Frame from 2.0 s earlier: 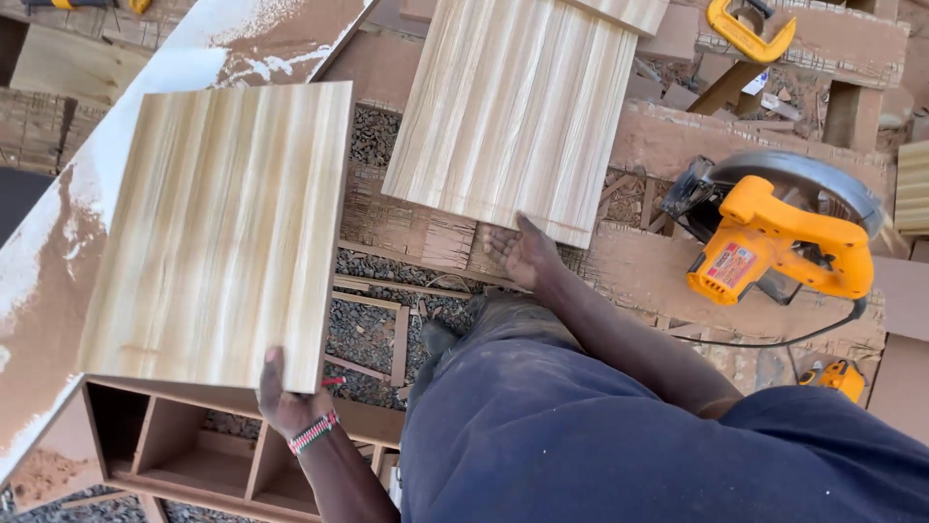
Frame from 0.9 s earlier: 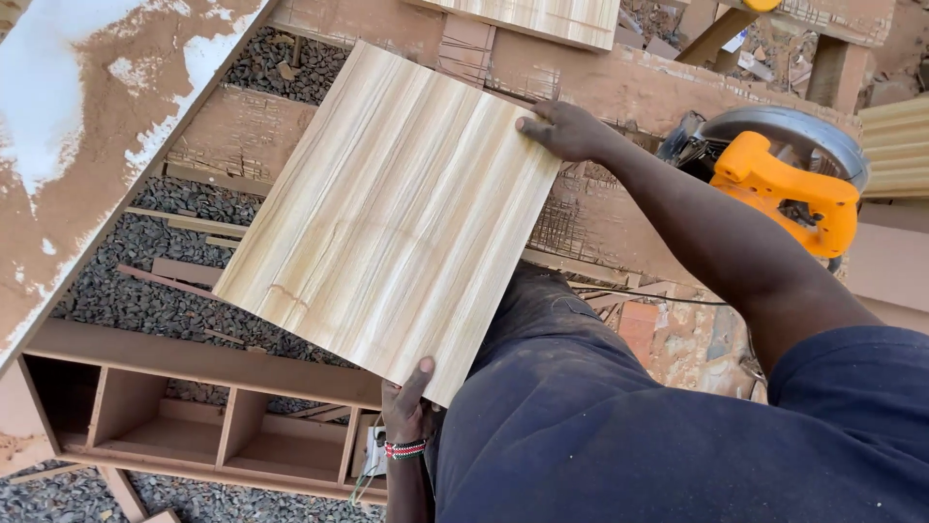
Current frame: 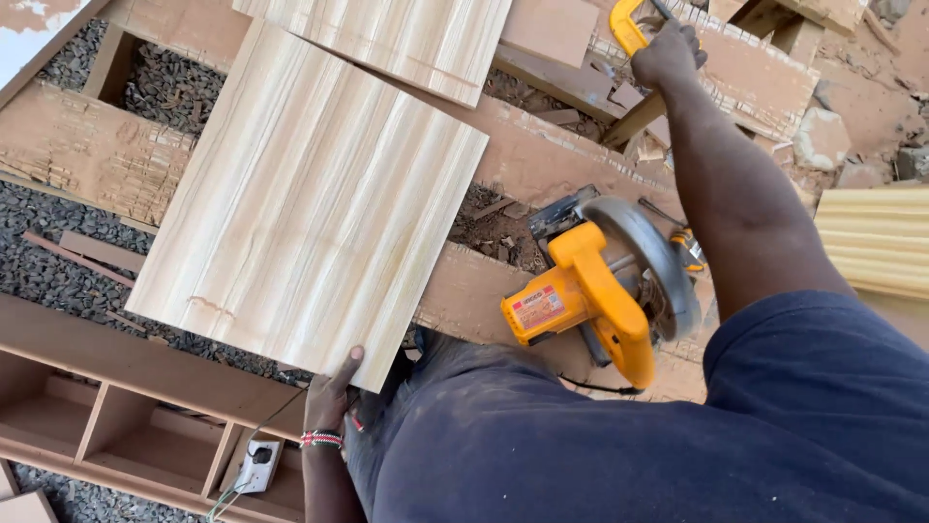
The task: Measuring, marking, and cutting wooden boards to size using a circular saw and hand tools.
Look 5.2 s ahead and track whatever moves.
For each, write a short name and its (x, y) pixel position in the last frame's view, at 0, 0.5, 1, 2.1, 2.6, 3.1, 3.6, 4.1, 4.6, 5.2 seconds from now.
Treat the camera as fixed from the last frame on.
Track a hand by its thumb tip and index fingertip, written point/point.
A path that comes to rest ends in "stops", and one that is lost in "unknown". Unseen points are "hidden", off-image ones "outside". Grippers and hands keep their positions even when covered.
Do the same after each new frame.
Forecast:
square wood-grain board: (312, 203) (309, 203) (301, 206) (313, 256) stops
narrow dusty board: hidden hidden outside (312, 192) (336, 214) (355, 205) stops
yellow C-clamp: (633, 22) hidden hidden (634, 41) stops
orange and black tape measure: (688, 250) (688, 250) (688, 250) hidden hidden hidden (688, 244) (562, 195) (337, 394) (359, 372)
red pencil: (356, 423) (357, 414) hidden (224, 298) (334, 394) (326, 415) (316, 440) hidden hidden hidden
left hand: (364, 349)/(340, 394) (344, 342)/(334, 382) (343, 338)/(330, 353) (170, 299)/(188, 268) (318, 353)/(326, 318) (356, 399)/(376, 389) (319, 378)/(312, 354) (330, 328)/(329, 290) (353, 356)/(368, 355) (349, 360)/(358, 349)

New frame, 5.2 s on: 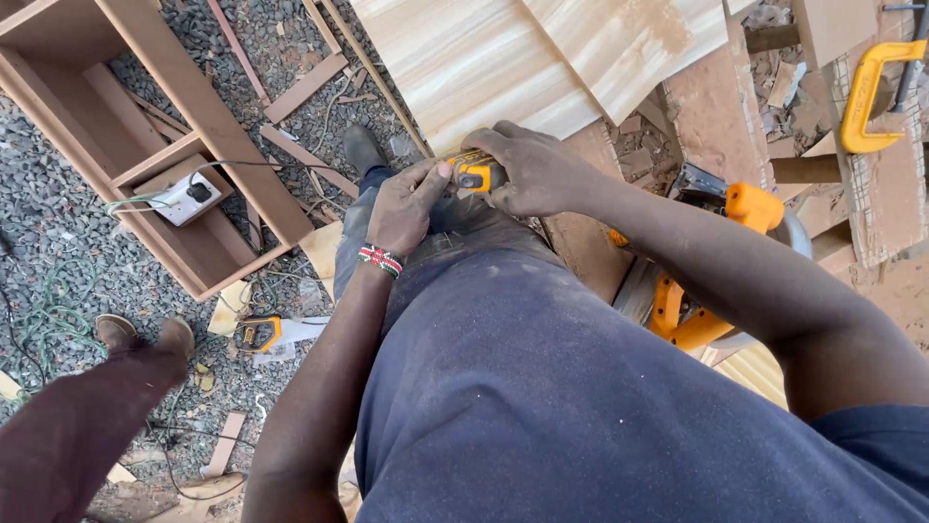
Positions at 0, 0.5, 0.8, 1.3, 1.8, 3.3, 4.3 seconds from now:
narrow dusty board: (617, 41) (617, 41) (617, 41) (617, 41) outside (892, 184) (892, 184)
orange and black tape measure: (476, 174) (517, 182) (572, 159) (549, 136) (443, 199) (584, 128) (412, 235)
left hand: (450, 159)/(453, 159) (424, 152)/(423, 156) (380, 102)/(382, 113) (460, 103)/(467, 106) (444, 160)/(472, 184) (612, 100)/(597, 116) (441, 203)/(454, 203)
right hand: (494, 196)/(462, 147) (528, 202)/(517, 166) (578, 189)/(547, 144) (519, 160)/(519, 122) (540, 67)/outside (735, 45)/(729, 57) (667, 20)/(682, 21)

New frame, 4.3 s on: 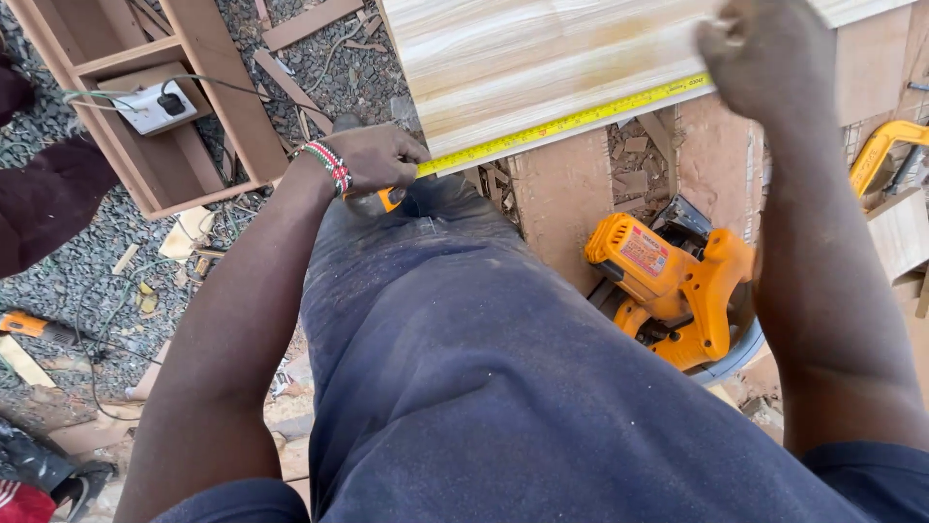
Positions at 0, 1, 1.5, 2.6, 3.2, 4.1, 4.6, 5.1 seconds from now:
orange and black tape measure: (377, 199) (381, 193) (387, 195) (381, 205) (392, 207) stops
left hand: (415, 172)/(430, 176) (417, 172)/(413, 146) (421, 165)/(411, 139) (432, 160)/(433, 178) (438, 162)/(438, 171) (436, 166)/(425, 180) (437, 166)/(430, 180) (435, 166)/(419, 182)
right hand: (693, 31)/(707, 37) (418, 147)/(421, 146) (402, 152)/(404, 151) (527, 186)/(521, 184) (467, 161)/(473, 158) stops

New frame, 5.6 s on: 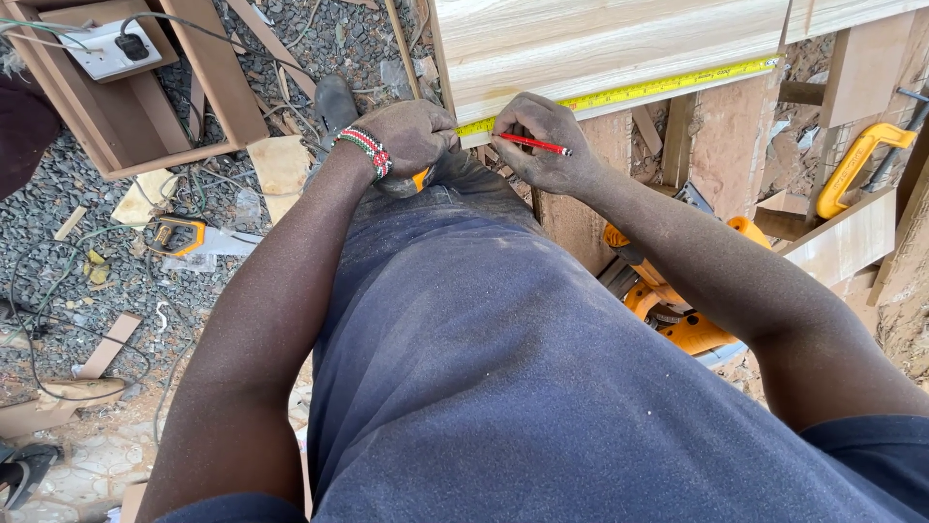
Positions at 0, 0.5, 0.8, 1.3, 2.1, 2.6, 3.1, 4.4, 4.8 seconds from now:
orange and black tape measure: (408, 182) (403, 174) (369, 49) outside outside outside outside outside outside
red pencil: (533, 142) (550, 120) (561, 112) (563, 2) outside outside outside outside outside
left hand: (454, 136)/(440, 156) (452, 131)/(447, 157) (431, 2)/(435, 36) outside outside outside outside outside outside
right hand: (492, 136)/(498, 133) (498, 131)/(505, 133) (514, 101)/(523, 106) outside outside outside outside outside outside

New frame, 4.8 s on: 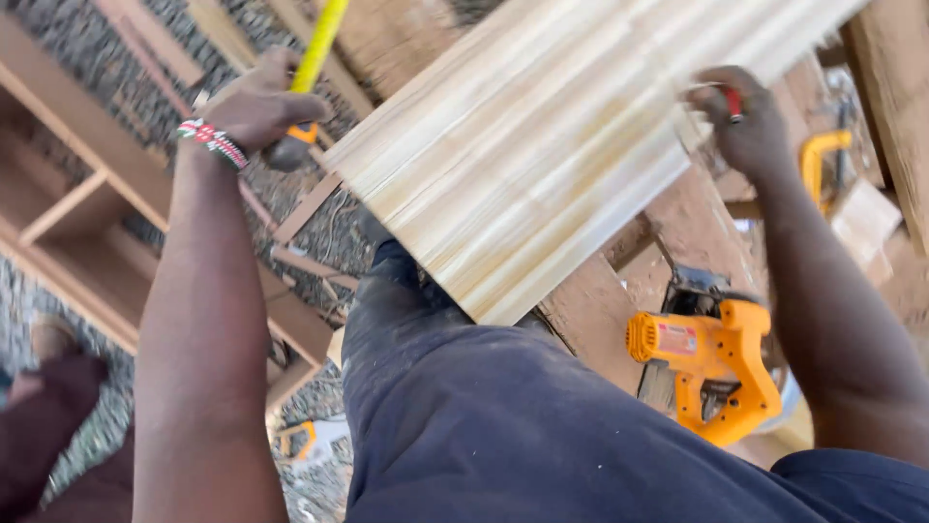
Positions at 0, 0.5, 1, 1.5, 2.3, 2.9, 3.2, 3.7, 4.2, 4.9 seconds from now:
square wood-grain board: (508, 145) (508, 145) (508, 145) (501, 168) (527, 258) stops
narrow dusty board: (864, 225) (833, 269) (832, 272) (708, 140) (481, 223) (483, 235) (481, 232) (477, 226) (479, 220) (479, 217)
red pencil: (733, 103) hidden hidden hidden (521, 219) (525, 240) (525, 234) stops
left hand: (328, 107)/(311, 77) (454, 0)/outside unknown
right hand: (703, 96)/(696, 89) (800, 282)/(827, 308) (789, 266)/(847, 299) (659, 199)/(764, 106) (448, 261)/(518, 175) (448, 263)/(519, 191) (448, 259)/(520, 188) stops

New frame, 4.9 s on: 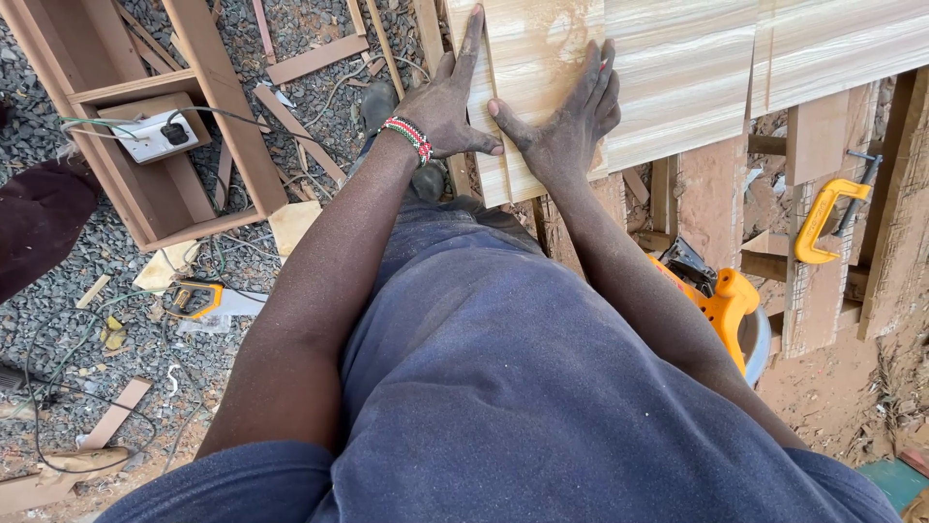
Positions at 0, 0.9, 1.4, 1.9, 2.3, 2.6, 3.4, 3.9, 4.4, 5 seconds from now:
yellow C-clamp: (827, 219) (827, 219) (827, 219) (827, 219) (827, 219) (827, 219) (825, 197) (807, 224) (761, 292) (595, 255)
red pencil: (604, 62) (604, 62) (605, 59) (604, 59) (664, 54) (697, 51) (601, 70) stops
left hand: (502, 151)/(475, 14) (507, 150)/(479, 14) (504, 150)/(479, 12) (505, 151)/(479, 11) (502, 152)/(477, 8) (486, 110)/outside (434, 48)/outside outside (705, 203)/(856, 246) (576, 219)/(640, 154)
right hand: (488, 104)/(597, 45) (491, 105)/(598, 43) (491, 105)/(598, 43) (491, 105)/(598, 44) (530, 83)/(615, 38) (684, 62)/(683, 30) (783, 230)/(811, 210) unknown

